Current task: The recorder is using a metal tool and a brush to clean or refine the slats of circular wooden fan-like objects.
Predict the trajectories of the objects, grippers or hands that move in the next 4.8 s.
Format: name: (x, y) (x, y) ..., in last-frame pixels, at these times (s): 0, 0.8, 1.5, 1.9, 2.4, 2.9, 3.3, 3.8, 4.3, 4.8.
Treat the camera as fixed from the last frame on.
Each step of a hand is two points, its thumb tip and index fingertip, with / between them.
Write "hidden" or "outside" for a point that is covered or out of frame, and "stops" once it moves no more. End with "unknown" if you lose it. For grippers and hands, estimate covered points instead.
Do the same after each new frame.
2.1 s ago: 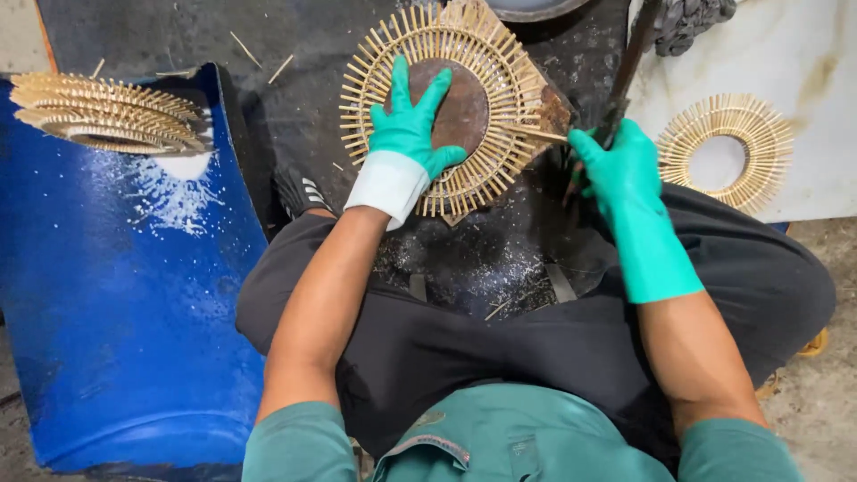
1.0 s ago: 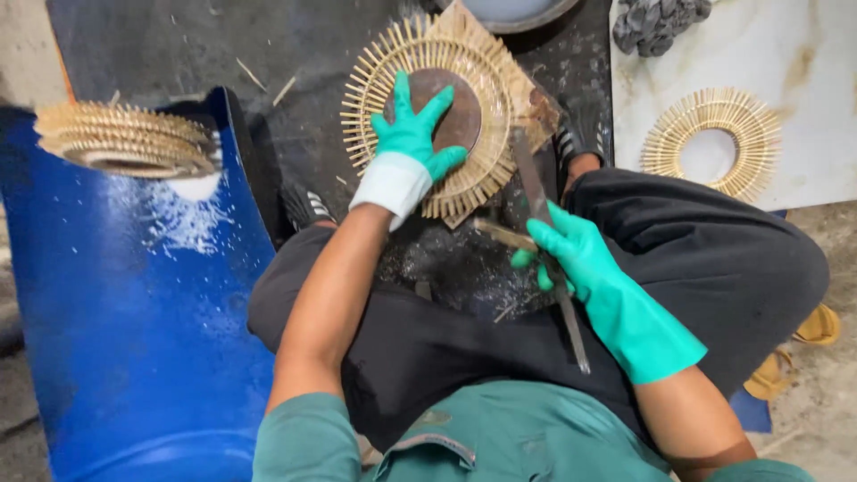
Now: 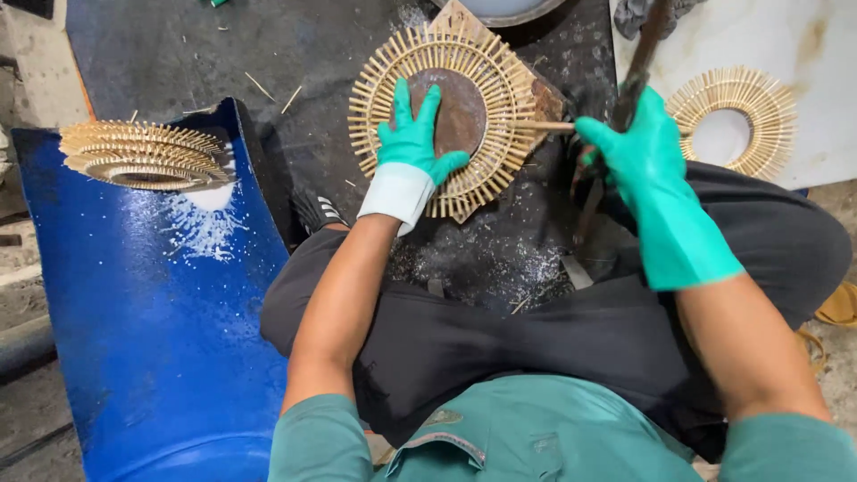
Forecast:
circular slatted bamboo frame: (443, 119) (439, 121) (441, 125) (440, 125) (435, 121) (431, 123) (432, 123) (430, 125) stops
round rusty metal disc: (441, 116) (438, 118) (439, 122) (436, 124) (433, 119) (430, 123) (431, 121) (429, 125) stops
long dark metal blade tool: (621, 114) (556, 258) (564, 232) (591, 112) (568, 235) (631, 105) (580, 100) (577, 109) (635, 166) (608, 178)
wooden-handled brush: (583, 127) (527, 253) (524, 227) (565, 127) (536, 220) (575, 122) (555, 120) (561, 113) (557, 146) (526, 157)
left hand: (462, 166)/(437, 92) (464, 162)/(432, 88) (442, 173)/(451, 110) (453, 173)/(428, 100) (457, 163)/(421, 95) (451, 169)/(419, 102) (449, 175)/(423, 99) (446, 173)/(429, 102) (453, 166)/(426, 93) (447, 165)/(429, 94)
right hand: (577, 132)/(612, 101) (537, 229)/(542, 197) (545, 211)/(570, 168) (557, 124)/(623, 69) (550, 201)/(555, 175) (582, 121)/(608, 93) (541, 119)/(563, 109) (544, 113)/(569, 111) (561, 141)/(563, 124) (524, 161)/(518, 143)

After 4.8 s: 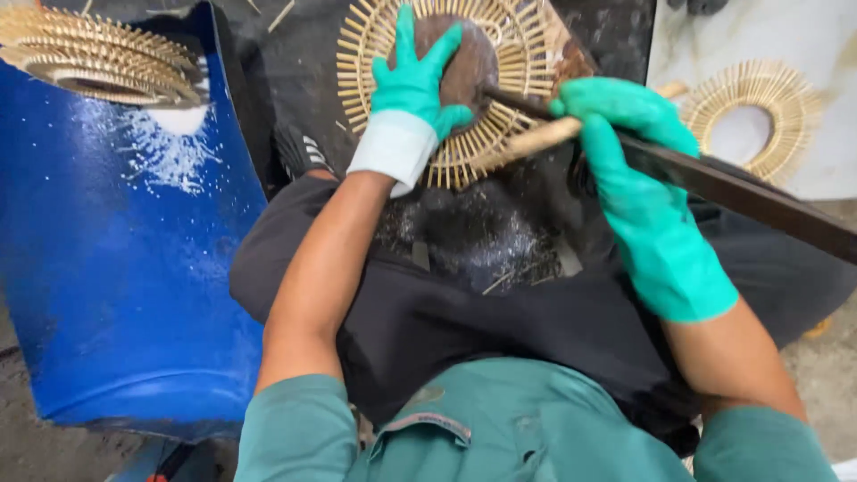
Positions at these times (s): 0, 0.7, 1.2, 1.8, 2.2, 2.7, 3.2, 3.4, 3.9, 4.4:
circular slatted bamboo frame: (445, 74) (450, 81) (450, 80) (446, 76) (449, 75) (452, 66) (455, 77) (457, 77) (457, 86) (463, 83)
round rusty metal disc: (445, 71) (449, 80) (447, 78) (444, 71) (445, 74) (446, 64) (451, 77) (452, 78) stops
long dark metal blade tool: (669, 166) (682, 194) (675, 178) (676, 168) (681, 176) (680, 175) (678, 75) (625, 64) (663, 69) (617, 77)
wooden-handled brush: (576, 127) (567, 147) (560, 150) (565, 131) (564, 140) (569, 133) (611, 95) (593, 96) (621, 99) (599, 103)
left hand: (463, 123)/(457, 35) (461, 126)/(464, 42) (454, 135)/(473, 54) (456, 139)/(466, 49) (463, 124)/(461, 39) (468, 125)/(465, 45) (466, 132)/(463, 45) (463, 139)/(471, 51) (462, 134)/(462, 57) (470, 149)/(469, 49)
right hand: (572, 132)/(570, 109) (568, 142)/(567, 125) (563, 145)/(560, 133) (569, 128)/(568, 114) (569, 128)/(568, 113) (575, 133)/(573, 118) (612, 90)/(626, 96) (582, 87)/(609, 85) (609, 89)/(626, 97) (576, 95)/(607, 100)

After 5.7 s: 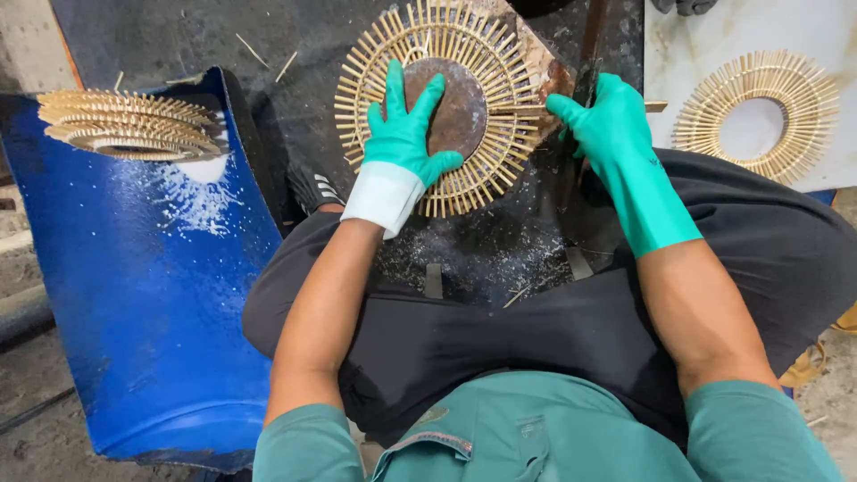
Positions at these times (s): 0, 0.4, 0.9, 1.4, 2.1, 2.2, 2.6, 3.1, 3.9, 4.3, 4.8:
long dark metal blade tool: (585, 87) (604, 82) (634, 72) (613, 132) (659, 177) (645, 154) (640, 59) (595, 76) (660, 140) (637, 178) (661, 159)
wooden-handled brush: (573, 107) (586, 97) (566, 97) (565, 133) (548, 153) (549, 138) (597, 93) (574, 110) (541, 145) (527, 166) (558, 141)
left hand: (457, 168)/(440, 80) (451, 162)/(436, 83) (456, 154)/(437, 73) (455, 161)/(443, 78) (451, 158)/(446, 78) (449, 158)/(446, 78) (455, 160)/(433, 73) (453, 161)/(444, 78) (452, 150)/(450, 74) (450, 147)/(448, 72) (442, 159)/(457, 91)
right hand: (551, 103)/(584, 105) (561, 93)/(599, 97) (564, 98)/(578, 91) (552, 130)/(557, 120) (547, 143)/(546, 129) (546, 142)/(550, 131) (583, 89)/(605, 89) (553, 111)/(577, 104) (557, 130)/(559, 121) (525, 160)/(526, 148) (557, 139)/(556, 128)

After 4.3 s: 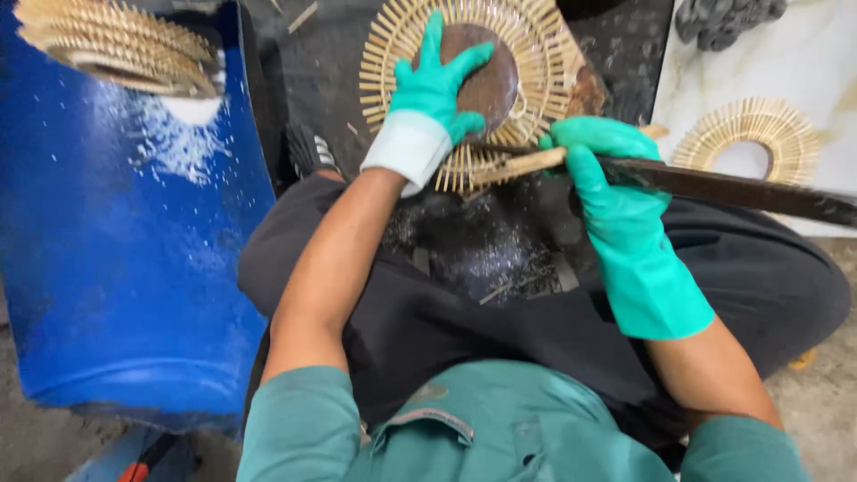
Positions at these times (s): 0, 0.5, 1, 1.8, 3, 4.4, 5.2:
circular slatted bamboo frame: (465, 80) (468, 87) (466, 83) (473, 98) (475, 100) stops
round rusty metal disc: (463, 79) (465, 87) (462, 81) (470, 98) stops
long dark metal blade tool: (676, 182) (696, 169) (704, 149) (640, 87) (610, 211) (575, 249) (576, 228)
wooden-handled brush: (565, 155) (596, 137) (594, 127) (608, 120) (571, 195) (547, 235) (546, 214)
left hand: (474, 131)/(488, 53) (463, 142)/(493, 74) (467, 142)/(489, 78) (467, 158)/(491, 77) (469, 162)/(491, 78) (472, 161)/(491, 77) (474, 157)/(490, 84)
right hand: (565, 149)/(569, 136) (596, 135)/(597, 123) (597, 130)/(602, 118) (595, 109)/(612, 106) (600, 160)/(604, 130) (566, 206)/(553, 188) (570, 197)/(580, 174)

